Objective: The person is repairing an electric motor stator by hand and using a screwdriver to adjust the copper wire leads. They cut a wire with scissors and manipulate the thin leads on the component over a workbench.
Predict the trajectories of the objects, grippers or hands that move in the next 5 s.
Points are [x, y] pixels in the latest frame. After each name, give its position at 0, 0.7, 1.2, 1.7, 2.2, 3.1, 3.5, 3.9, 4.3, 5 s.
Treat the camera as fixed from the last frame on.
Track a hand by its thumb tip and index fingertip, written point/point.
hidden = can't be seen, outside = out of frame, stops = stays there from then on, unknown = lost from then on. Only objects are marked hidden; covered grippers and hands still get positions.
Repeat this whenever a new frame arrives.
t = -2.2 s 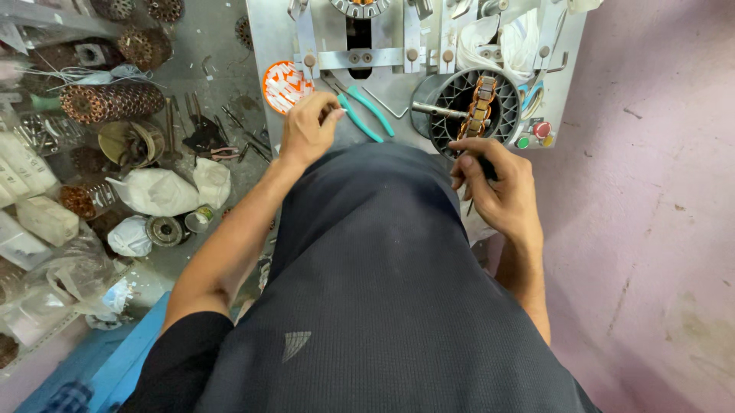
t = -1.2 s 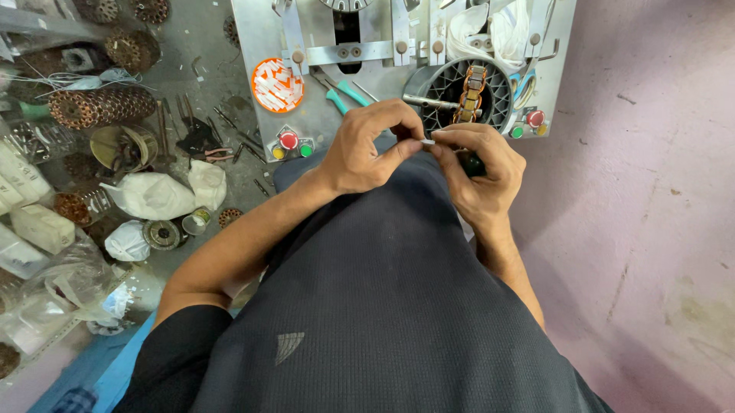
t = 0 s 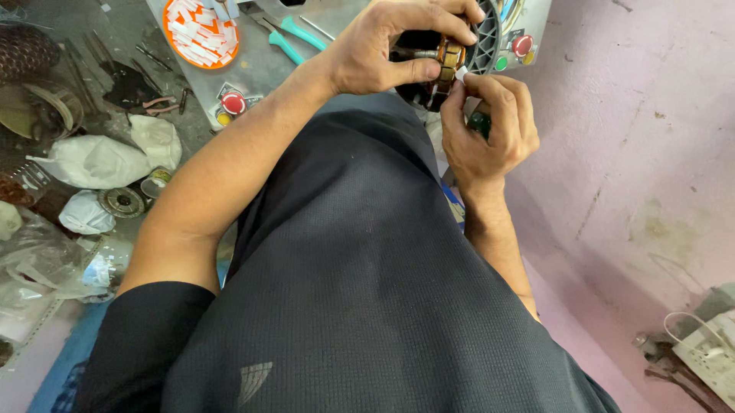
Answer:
green-handled screwdriver: [479, 122] [503, 73] [503, 70] [506, 57] [529, 100] [516, 75] [549, 58] [500, 58] [480, 150] hidden
copper-wound stator on a steel shaft: [450, 60] [441, 69] [440, 68] [441, 54] [438, 54] [447, 52] [445, 56] [440, 56] [445, 36] [445, 36]
left hand: [441, 78]/[464, 41] [443, 69]/[464, 41] [425, 89]/[459, 42] [426, 113]/outside [431, 102]/[459, 7] [445, 58]/[469, 26] [447, 56]/[469, 31] [445, 58]/[467, 27] [264, 19]/[257, 16] [218, 17]/[203, 17]
right hand: [461, 80]/[471, 77] [456, 79]/[465, 67] [452, 74]/[464, 61] [483, 63]/[515, 18] [504, 88]/[595, 94] [497, 71]/[553, 89] [511, 54]/[602, 35] [482, 56]/[520, 50] [449, 132]/[439, 117] [321, 209]/[317, 192]

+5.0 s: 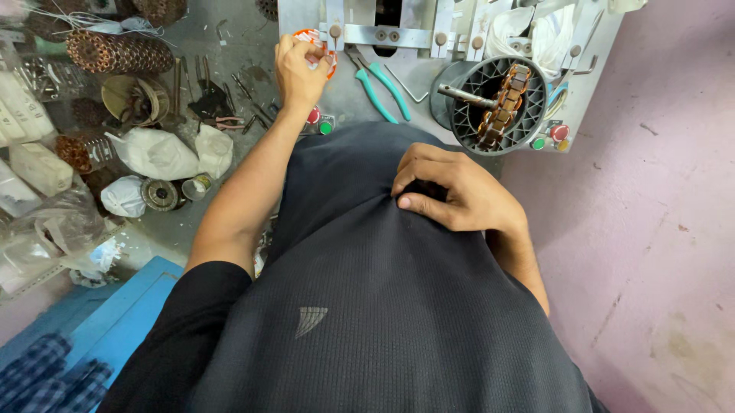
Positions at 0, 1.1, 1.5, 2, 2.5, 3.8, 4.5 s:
green-handled screwdriver: hidden [511, 154] [535, 179] [542, 178] [548, 174] [568, 144] [565, 140]
copper-wound stator on a steel shaft: [505, 106] [505, 106] [505, 106] [505, 106] [513, 127] stops
small white insulation strip: hidden [482, 135] [504, 149] [518, 144] [530, 133] [520, 137] [510, 136]
left hand: [329, 60]/[319, 57] [475, 133]/[478, 123] [501, 148]/[506, 138] [510, 143]/[521, 128] [511, 134]/[539, 114] [497, 141]/[537, 113] [497, 140]/[535, 111]
right hand: [400, 205]/[398, 192] [490, 134]/[499, 131] [508, 151]/[516, 147] [519, 145]/[532, 142] [528, 138]/[541, 136] [524, 138]/[535, 129] [524, 137]/[545, 123]

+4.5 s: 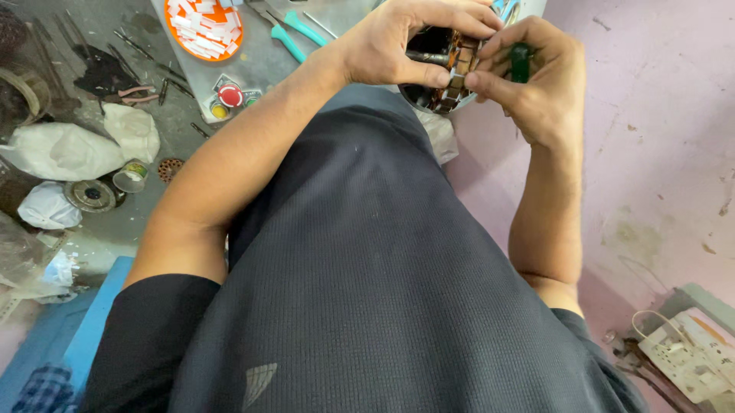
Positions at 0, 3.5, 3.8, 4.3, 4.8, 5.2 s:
green-handled screwdriver: [519, 69] [519, 71] [514, 60] [543, 69] [561, 92] [557, 94]
copper-wound stator on a steel shaft: [461, 64] [451, 53] stops
left hand: [441, 82]/[481, 39] outside [291, 7]/outside [409, 63]/outside outside outside
right hand: [473, 72]/[494, 50] [503, 67]/[549, 50] [501, 55]/[545, 38] [528, 60]/[599, 50] [539, 82]/[628, 83] [534, 84]/[622, 85]

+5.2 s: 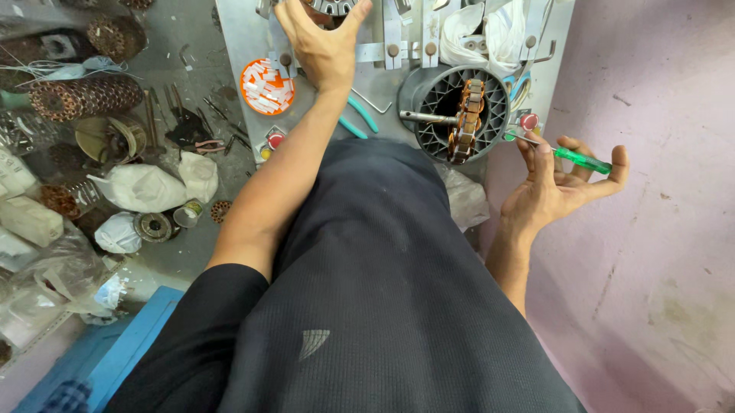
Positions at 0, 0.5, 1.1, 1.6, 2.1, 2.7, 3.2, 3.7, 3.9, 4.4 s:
green-handled screwdriver: [563, 153] [562, 150] [547, 159] [544, 172] [524, 173] [526, 177] [582, 146] [556, 124] [544, 141] [511, 154]
copper-wound stator on a steel shaft: [466, 119] [466, 119] [470, 126] [479, 128] [488, 124] [488, 131] [490, 130] [493, 132] [491, 134] [456, 108]
left hand: [366, 2]/outside [365, 5]/outside [465, 179]/[490, 74] [468, 171]/[503, 82] [471, 151]/[505, 100] [483, 130]/[501, 115] [484, 122]/[503, 112] [491, 129]/[510, 117] [489, 127]/[506, 115] [265, 94]/[256, 80]
right hand: [541, 143]/[620, 148] [541, 141]/[622, 144] [525, 148]/[617, 158] [522, 155]/[610, 185] [506, 159]/[556, 185] [509, 146]/[530, 180] [552, 134]/[621, 147] [531, 126]/[569, 114] [521, 135]/[574, 140] [522, 131]/[544, 125]

